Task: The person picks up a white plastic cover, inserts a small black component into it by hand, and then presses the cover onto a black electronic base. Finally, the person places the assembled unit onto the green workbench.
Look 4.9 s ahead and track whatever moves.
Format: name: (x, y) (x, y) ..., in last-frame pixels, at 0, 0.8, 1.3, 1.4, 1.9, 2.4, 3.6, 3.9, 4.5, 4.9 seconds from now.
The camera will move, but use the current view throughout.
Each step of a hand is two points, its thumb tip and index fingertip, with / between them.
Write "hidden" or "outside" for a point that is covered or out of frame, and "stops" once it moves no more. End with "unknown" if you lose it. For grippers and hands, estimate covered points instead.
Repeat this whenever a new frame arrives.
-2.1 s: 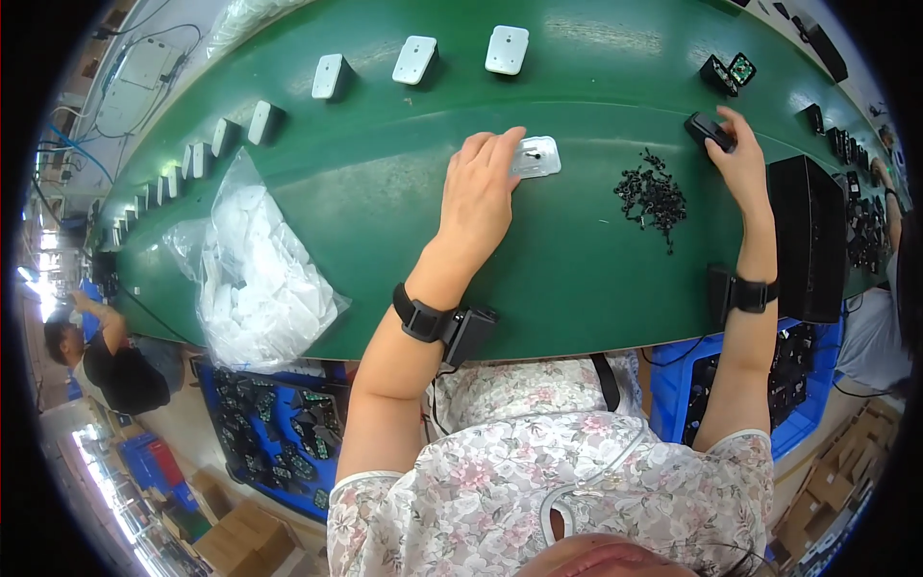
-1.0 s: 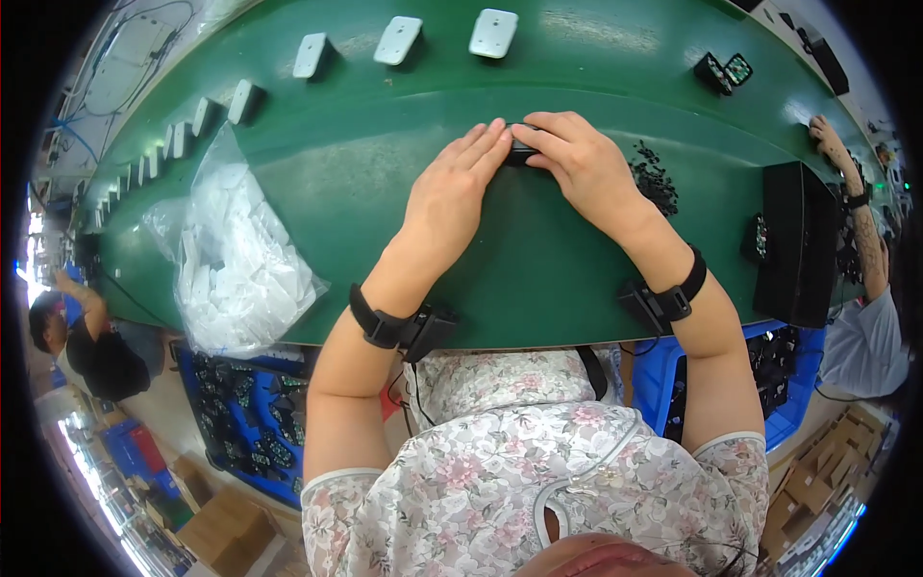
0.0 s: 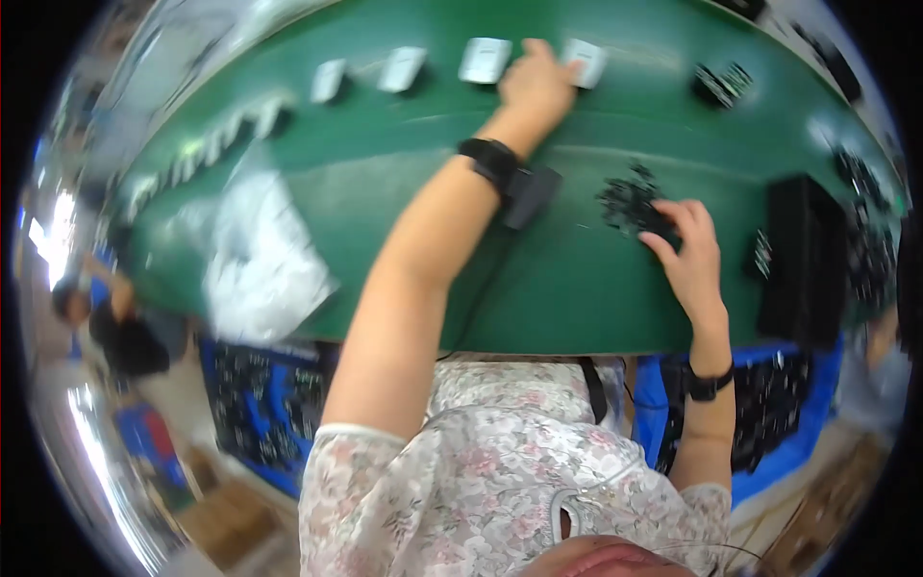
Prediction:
white plastic cover: (584, 63) (553, 62) stops
black electronic base: (575, 82) hidden hidden hidden hidden (553, 80) stops
white plastic cover: hidden hidden hidden hidden (541, 151) (572, 186) (567, 177) (591, 177) (584, 171) (563, 169)
left hand: (578, 66)/(538, 56) (241, 270)/(236, 266) (236, 260)/(233, 258) (227, 251)/(227, 248) (538, 162)/(530, 140) (557, 200)/(558, 186) (547, 198)/(551, 182) (565, 199)/(564, 189) (560, 190)/(560, 183) (545, 188)/(550, 181)
right hand: (653, 234)/(664, 205) (699, 187)/(694, 171) (658, 183)/(650, 175) (659, 181)/(652, 172) (604, 148)/(597, 131) (576, 187)/(580, 168) (577, 198)/(585, 197) (593, 190)/(600, 192) (593, 181)/(598, 184) (575, 187)/(582, 188)

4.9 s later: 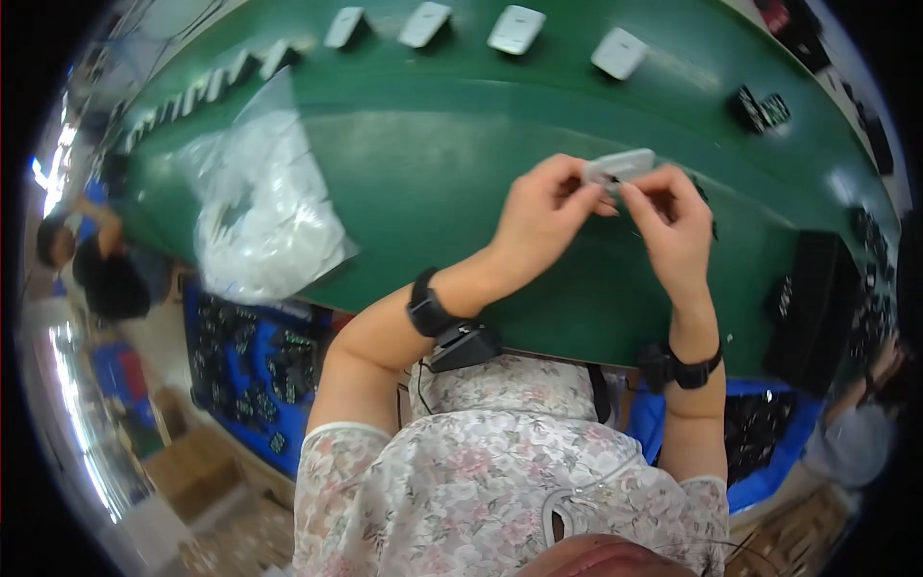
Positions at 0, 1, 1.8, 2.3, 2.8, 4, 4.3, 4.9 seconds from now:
white plastic cover: (619, 169) (625, 197) (624, 211) (626, 194) (552, 178) hidden hidden (591, 191)
black electronic base: (747, 110) (747, 110) (747, 110) (747, 110) (736, 101) (583, 172) (576, 173) (597, 170)
left hand: (597, 184)/(601, 177) (609, 198)/(606, 196) (609, 202)/(607, 201) (587, 177)/(594, 168) (545, 162)/(539, 129) (546, 161)/(578, 145) (540, 170)/(575, 150) (559, 182)/(573, 134)
right hand: (628, 189)/(634, 192) (627, 204)/(637, 186) (625, 212)/(629, 194) (621, 194)/(621, 186) (704, 96)/(725, 73) (601, 183)/(602, 150) (597, 188)/(595, 154) (591, 164)/(588, 137)

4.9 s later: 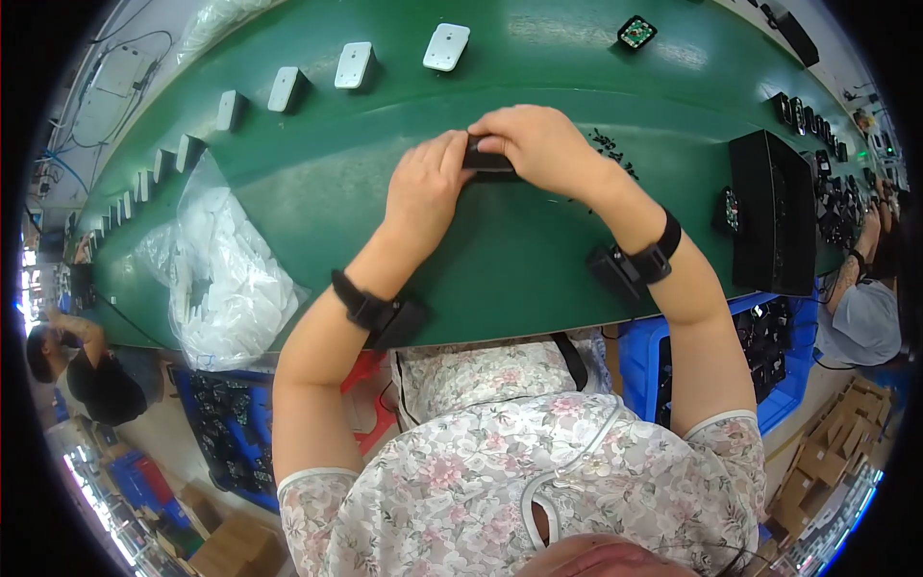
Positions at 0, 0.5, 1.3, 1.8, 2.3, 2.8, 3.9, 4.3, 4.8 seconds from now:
white plastic cover: (493, 176) (564, 94) (528, 40) (510, 39) stops
black electronic base: (487, 156) (547, 81) hidden hidden hidden hidden (511, 55) stops
white plastic cover: hidden hidden hidden hidden hidden (239, 207) (495, 160) (495, 159) (501, 147)
small black pin: hidden hidden hidden hidden (573, 138) (538, 146) (533, 128) (501, 157) (506, 154)
left hand: (465, 179)/(461, 132) (540, 92)/(532, 83) (524, 43)/(488, 34) (205, 241)/(200, 241) (232, 226)/(214, 216) (245, 244)/(230, 217) (495, 162)/(495, 142) (493, 166)/(494, 154) (499, 163)/(489, 135)
right hand: (487, 152)/(478, 129) (561, 88)/(562, 66) (582, 169)/(588, 161) (617, 134)/(618, 133) (583, 135)/(574, 130) (552, 137)/(544, 136) (545, 128)/(544, 128) (514, 155)/(514, 151) (518, 152)/(524, 148)

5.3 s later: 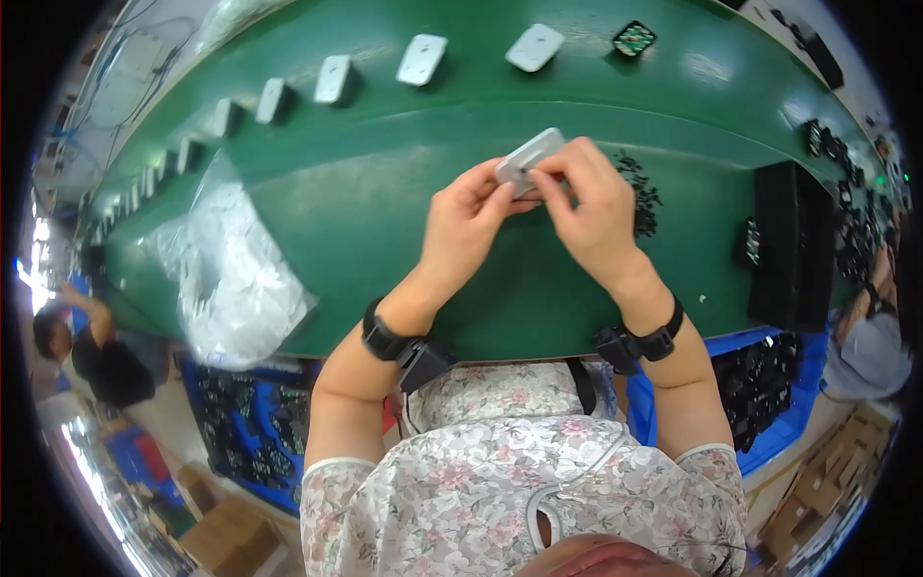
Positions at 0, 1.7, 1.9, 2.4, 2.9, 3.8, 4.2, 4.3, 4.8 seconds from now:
white plastic cover: (529, 160) (482, 173) (493, 179) (512, 181) (537, 192) hidden hidden hidden (581, 111)
black electronic base: (633, 39) (633, 39) (621, 46) (703, 118) (691, 116) (483, 200) (502, 186) (512, 190) (595, 99)
small black pin: (524, 170) (463, 171) (468, 177) (477, 172) (530, 177) hidden hidden hidden hidden
left hand: (511, 182)/(524, 162) (440, 150)/(448, 152) (448, 154)/(453, 154) (490, 183)/(467, 138) (497, 186)/(521, 140) (463, 196)/(504, 166) (462, 200)/(504, 167) (470, 203)/(505, 165) (541, 106)/(531, 89)
right hand: (542, 172)/(550, 170) (580, 15)/(609, 14) (578, 21)/(607, 30) (659, 95)/(678, 87) (674, 102)/(687, 91) (538, 194)/(529, 160) (536, 194)/(525, 160) (533, 192)/(524, 161) (642, 176)/(650, 152)

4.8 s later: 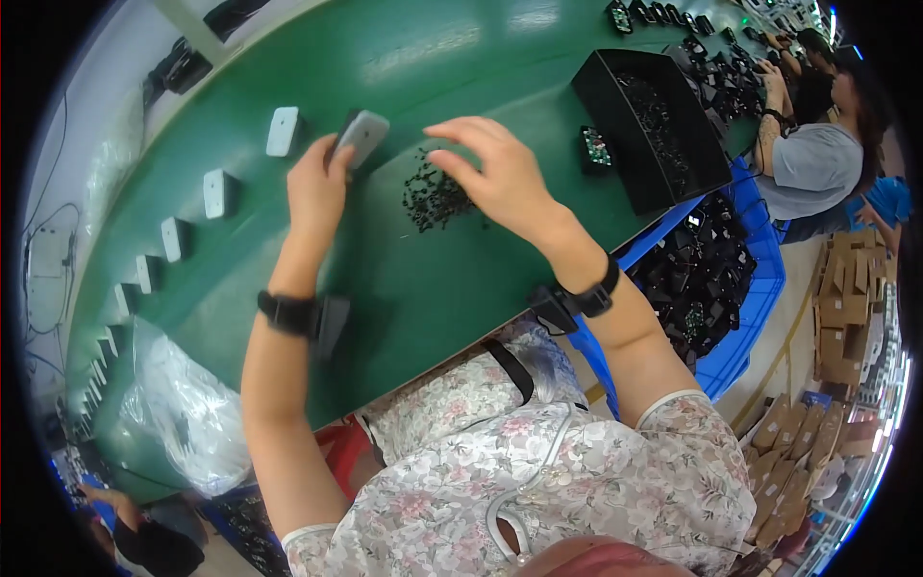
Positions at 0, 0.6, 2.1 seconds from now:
white plastic cover: (362, 138) (373, 85) (238, 386)
black electronic base: (348, 128) (380, 109) hidden
left hand: (348, 148)/(337, 138) (355, 92)/(332, 98) (303, 558)/(303, 572)
right hand: (437, 158)/(437, 133) (580, 189)/(577, 178) (289, 480)/(272, 482)

